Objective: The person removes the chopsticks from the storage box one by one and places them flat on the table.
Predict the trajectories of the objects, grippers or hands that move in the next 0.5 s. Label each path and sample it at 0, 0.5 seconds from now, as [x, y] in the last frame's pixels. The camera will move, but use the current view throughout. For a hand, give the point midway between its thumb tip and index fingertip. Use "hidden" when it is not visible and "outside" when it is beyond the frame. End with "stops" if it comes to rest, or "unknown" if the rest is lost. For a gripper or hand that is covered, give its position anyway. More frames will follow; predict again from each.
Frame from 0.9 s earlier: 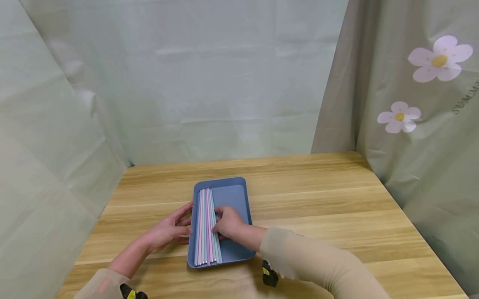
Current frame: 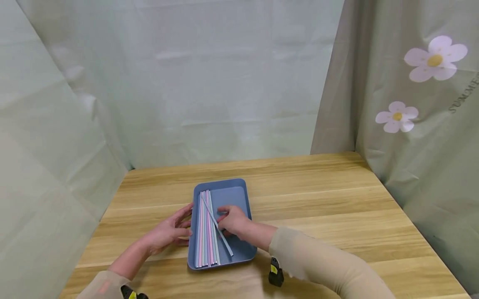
light blue chopstick: [217, 226] [223, 216]
right hand: [209, 220] [213, 211]

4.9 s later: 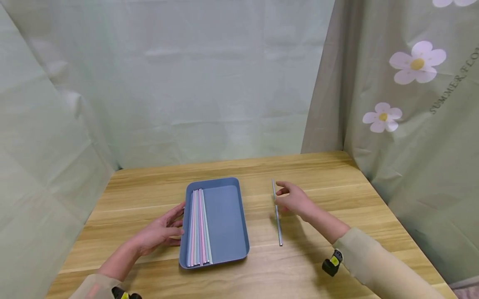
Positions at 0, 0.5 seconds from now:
right hand: [267, 192] [235, 194]

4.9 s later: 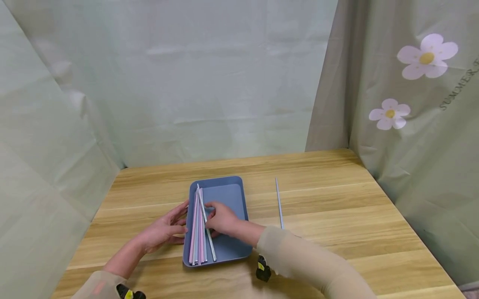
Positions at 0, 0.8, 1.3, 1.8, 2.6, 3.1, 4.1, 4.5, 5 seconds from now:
pale green chopstick: [206, 222] [218, 208] [238, 196] [265, 191] [285, 198] [285, 207] stops
right hand: [196, 217] [208, 202] [229, 190] [256, 185] [276, 193] [275, 202] [276, 200] [274, 191] [256, 186]

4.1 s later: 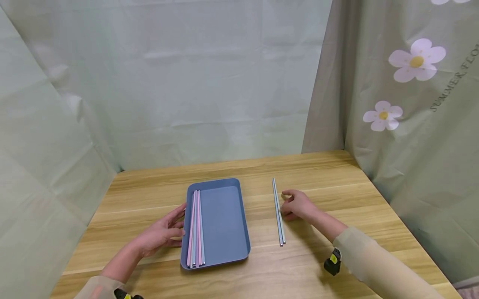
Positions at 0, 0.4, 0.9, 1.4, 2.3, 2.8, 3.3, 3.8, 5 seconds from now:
right hand: [274, 202] [272, 192] [253, 187] [226, 192] [201, 209] [196, 214] [197, 215] [195, 215] [189, 220]

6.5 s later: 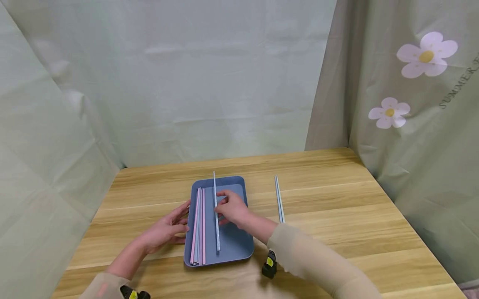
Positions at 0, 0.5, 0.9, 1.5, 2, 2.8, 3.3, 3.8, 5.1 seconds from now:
light blue chopstick: [216, 212] [227, 206] [241, 199] [266, 193] [284, 194] [285, 202] [285, 206] stops
right hand: [206, 203] [217, 197] [232, 191] [258, 185] [275, 186] [277, 195] [276, 198] [275, 199] [273, 190]

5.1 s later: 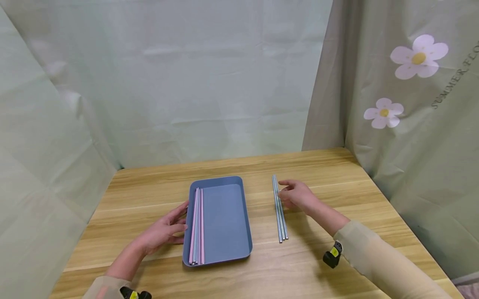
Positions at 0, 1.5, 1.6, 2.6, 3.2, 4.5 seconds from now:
right hand: [271, 189] [207, 199] [204, 203] [195, 217] stops

